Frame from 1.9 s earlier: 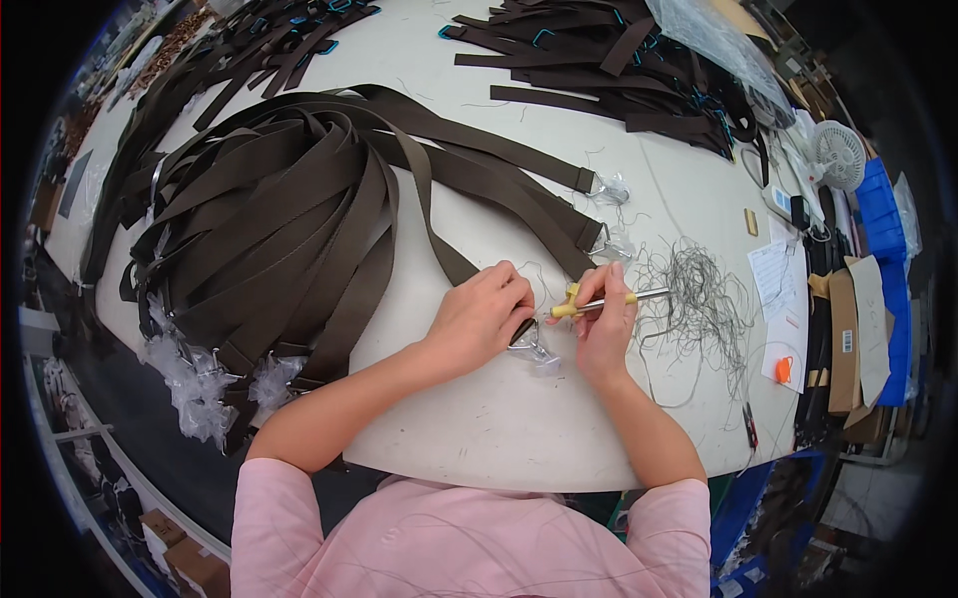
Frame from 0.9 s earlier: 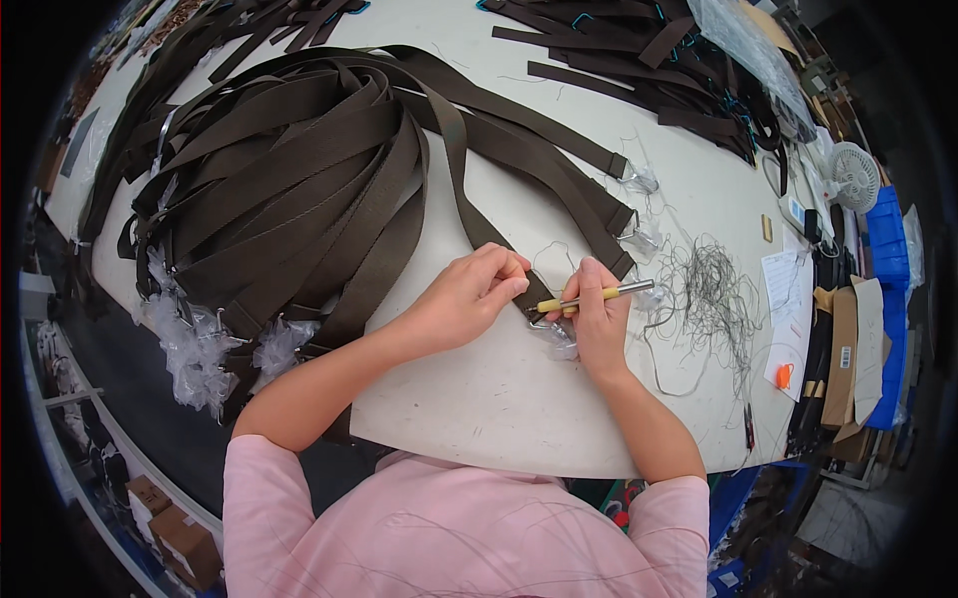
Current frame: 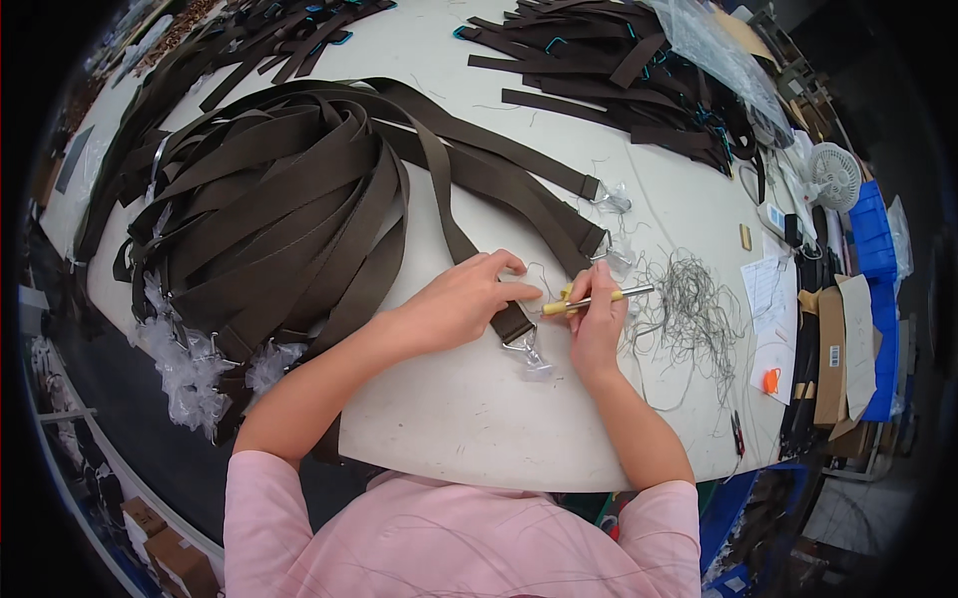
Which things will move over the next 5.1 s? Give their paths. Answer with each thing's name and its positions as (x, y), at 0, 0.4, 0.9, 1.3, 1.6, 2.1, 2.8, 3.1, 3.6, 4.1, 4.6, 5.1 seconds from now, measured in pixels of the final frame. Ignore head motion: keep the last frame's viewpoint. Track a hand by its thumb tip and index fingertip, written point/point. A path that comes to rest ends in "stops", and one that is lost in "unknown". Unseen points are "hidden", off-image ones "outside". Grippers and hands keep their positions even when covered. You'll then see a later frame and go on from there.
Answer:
yellow and silver corded thread-burning pen: (597, 300) (592, 297) (586, 298) (588, 297) (612, 301) (600, 315) (667, 315) (646, 318) (602, 330) (602, 328) (598, 337) (603, 326)
brown webbing strap with plastic-wrapped metal clasp: (446, 217) (456, 213) (459, 214) (459, 216) (454, 207) (464, 197) (459, 219) (438, 225) (438, 225) (438, 225) (457, 225) (460, 224)
left hand: (500, 303)/(533, 289) (513, 297)/(512, 297) (514, 303)/(512, 300) (510, 300)/(512, 296) (487, 317)/(514, 292) (518, 303)/(535, 286) (514, 305)/(527, 296) (548, 315)/(556, 286) (547, 318)/(557, 318) (513, 294)/(527, 296) (515, 345)/(529, 325) (530, 328)/(525, 323)
right hand: (612, 260)/(586, 297) (595, 258)/(573, 302) (585, 260)/(566, 304) (591, 259)/(567, 300) (603, 286)/(592, 290) (580, 296)/(574, 290) (655, 291)/(640, 274) (621, 304)/(625, 305) (567, 320)/(586, 327) (561, 315)/(587, 328) (558, 336)/(576, 331) (565, 321)/(579, 305)

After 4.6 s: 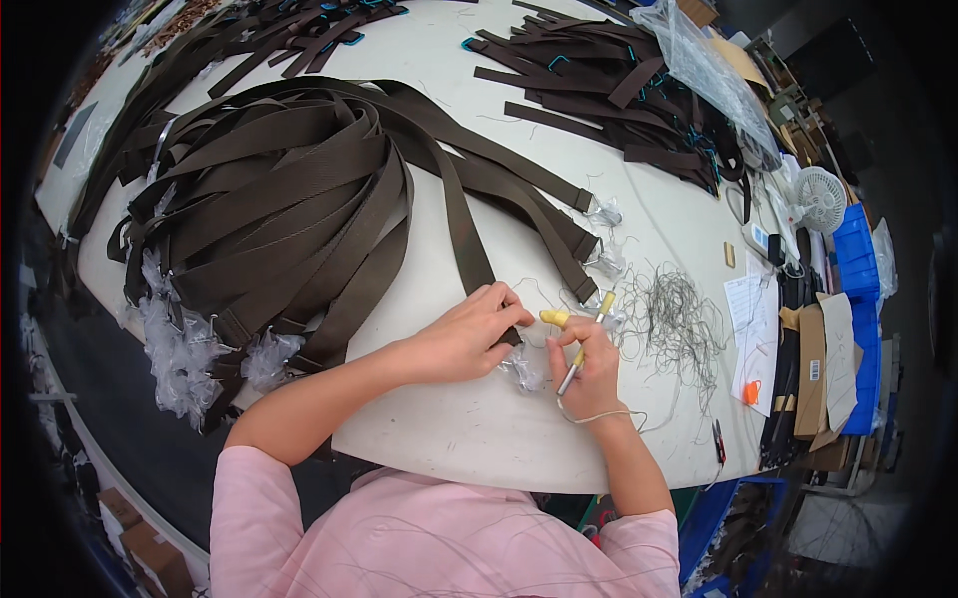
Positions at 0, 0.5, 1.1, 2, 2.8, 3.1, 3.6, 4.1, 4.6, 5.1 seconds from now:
yellow and silver corded thread-burning pen: (587, 342) (593, 331) (584, 332) (582, 330) (583, 330) (583, 330) (595, 326) (579, 318) (588, 322) (572, 320)
left hand: (507, 348)/(521, 329) (522, 332)/(517, 328) (517, 326)/(510, 325) (517, 326)/(512, 323) (519, 322)/(507, 324) (518, 323)/(508, 324) (507, 312)/(513, 300) (497, 337)/(504, 325) (496, 340)/(499, 330) (500, 323)/(500, 320)
right hand: (548, 341)/(566, 336) (556, 326)/(570, 310) (602, 298)/(570, 334) (602, 297)/(568, 332) (599, 295)/(572, 333) (597, 294)/(570, 332) (622, 293)/(591, 323) (603, 284)/(570, 318) (608, 283)/(581, 320) (585, 283)/(557, 324)

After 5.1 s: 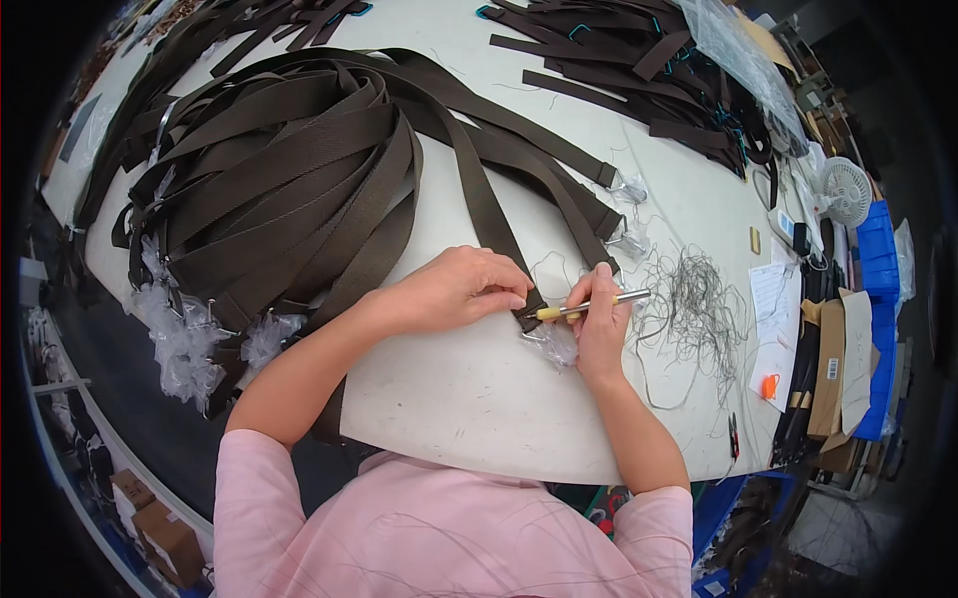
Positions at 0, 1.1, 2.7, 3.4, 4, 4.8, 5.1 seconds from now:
yellow and silver corded thread-burning pen: (591, 303) (601, 307) (592, 307) (592, 306) (614, 306) (619, 297) (614, 296)
left hand: (515, 304)/(515, 301) (503, 303)/(533, 278) (509, 310)/(535, 285) unknown
right hand: (606, 264)/(575, 307) (618, 266)/(592, 311) (595, 269)/(570, 313) (597, 269)/(571, 314) (630, 265)/(601, 307) (624, 261)/(589, 298) (613, 259)/(581, 298)

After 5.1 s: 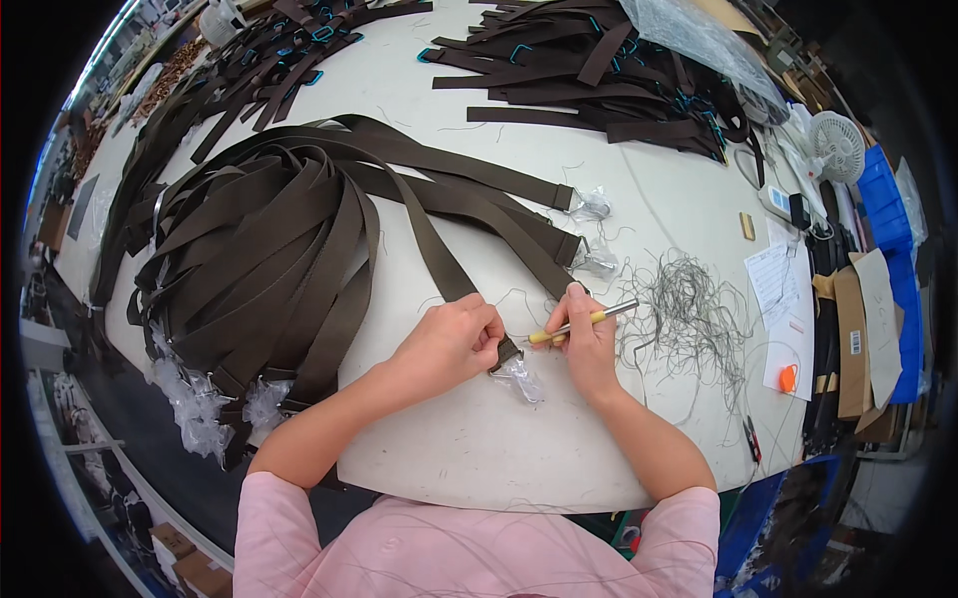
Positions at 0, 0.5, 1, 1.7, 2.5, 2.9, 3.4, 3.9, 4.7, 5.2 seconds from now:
yellow and silver corded thread-burning pen: (584, 321) (580, 320) (578, 320) (573, 320) (584, 319) (542, 385) (556, 359) (547, 359) (540, 347) (633, 320)
brown webbing strap with plastic-wrapped metal clasp: (427, 239) (428, 247) (428, 249) (429, 247) (429, 250) (378, 280) (385, 281) (389, 293) (385, 291) (345, 272)
left hand: (491, 351)/(492, 340) (493, 350)/(491, 342) (478, 357)/(488, 344) (494, 345)/(492, 340) (463, 314)/(478, 293) (465, 347)/(475, 312) (466, 347)/(474, 319) (449, 368)/(478, 354) (438, 364)/(476, 333) (371, 337)/(371, 350)
right hand: (575, 285)/(551, 329) (570, 284)/(547, 328) (566, 284)/(544, 329) (556, 286)/(538, 329) (570, 286)/(548, 318) (520, 373)/(514, 368) (523, 363)/(526, 357) (511, 366)/(527, 364) (511, 355)/(524, 351) (591, 301)/(609, 305)

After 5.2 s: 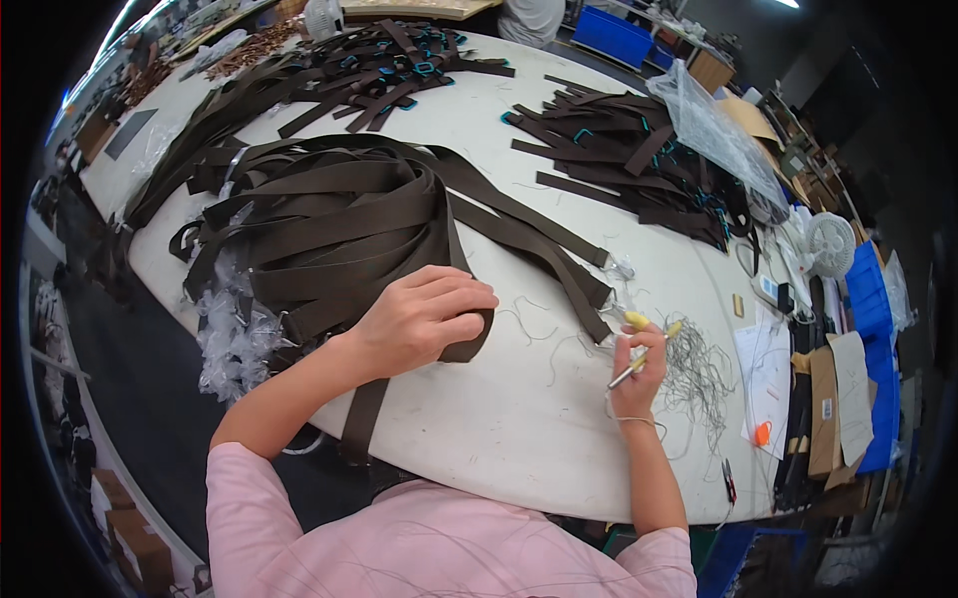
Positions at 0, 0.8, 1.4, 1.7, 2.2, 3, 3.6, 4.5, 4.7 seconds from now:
yellow and silver corded thread-burning pen: (645, 356) (633, 261) (601, 414) (590, 421) (584, 396) (646, 348) (600, 359) stops
brown webbing strap with plastic-wrapped metal clasp: hidden (533, 213) (490, 267) (488, 278) (447, 297) (464, 293) stops
left hand: (459, 319)/(463, 326) (614, 388)/(618, 354) (518, 343)/(533, 331) (527, 383)/(548, 353) (505, 363)/(514, 349) (531, 376)/(528, 360) (527, 372)/(521, 368) stops
right hand: (615, 338)/(628, 341) (629, 277)/(631, 273) (565, 400)/(585, 405) (561, 417)/(580, 419) (551, 388)/(571, 394) (660, 335)/(618, 333) (599, 331)/(570, 365) (591, 330)/(563, 365) (590, 330)/(562, 365)

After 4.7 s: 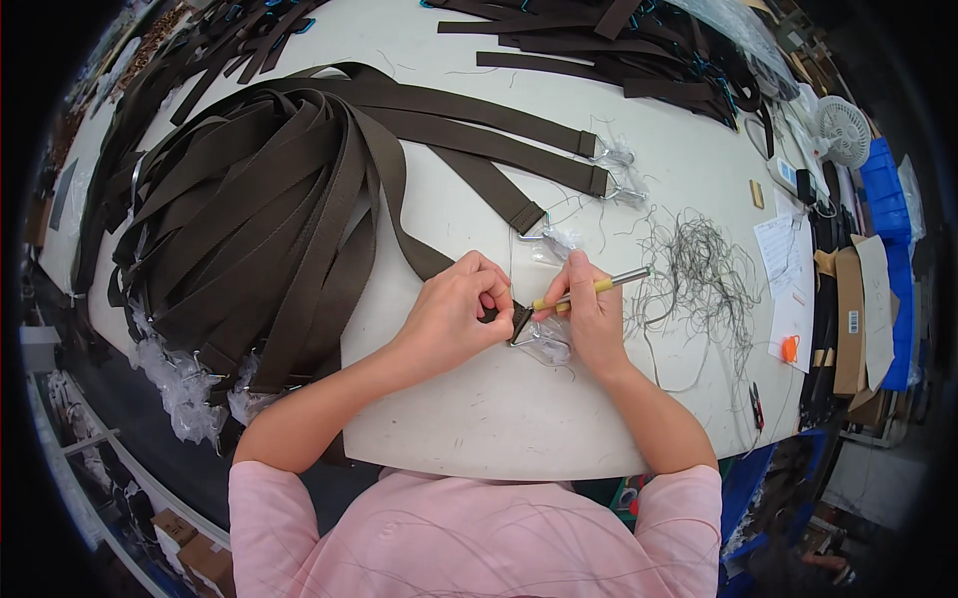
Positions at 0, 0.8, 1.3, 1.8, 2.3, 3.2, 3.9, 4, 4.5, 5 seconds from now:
yellow and silver corded thread-burning pen: (591, 290) (581, 303) (595, 300) (574, 309) (572, 309) (583, 303) (572, 306) (571, 306) (568, 305) (639, 278)
left hand: (506, 319)/(497, 317) (494, 318)/(488, 316) (493, 339)/(494, 322) (490, 328)/(490, 320) (477, 324)/(493, 314) (491, 329)/(503, 317) (481, 320)/(487, 308) (482, 319)/(488, 307) (485, 318)/(489, 308) (487, 297)/(523, 266)
right hand: (579, 252)/(550, 300) (568, 266)/(545, 311) (591, 261)/(558, 310) (553, 273)/(538, 320) (550, 274)/(537, 320) (579, 261)/(554, 316) (555, 268)/(536, 314) (554, 268)/(535, 314) (548, 268)/(531, 314) (642, 238)/(613, 282)

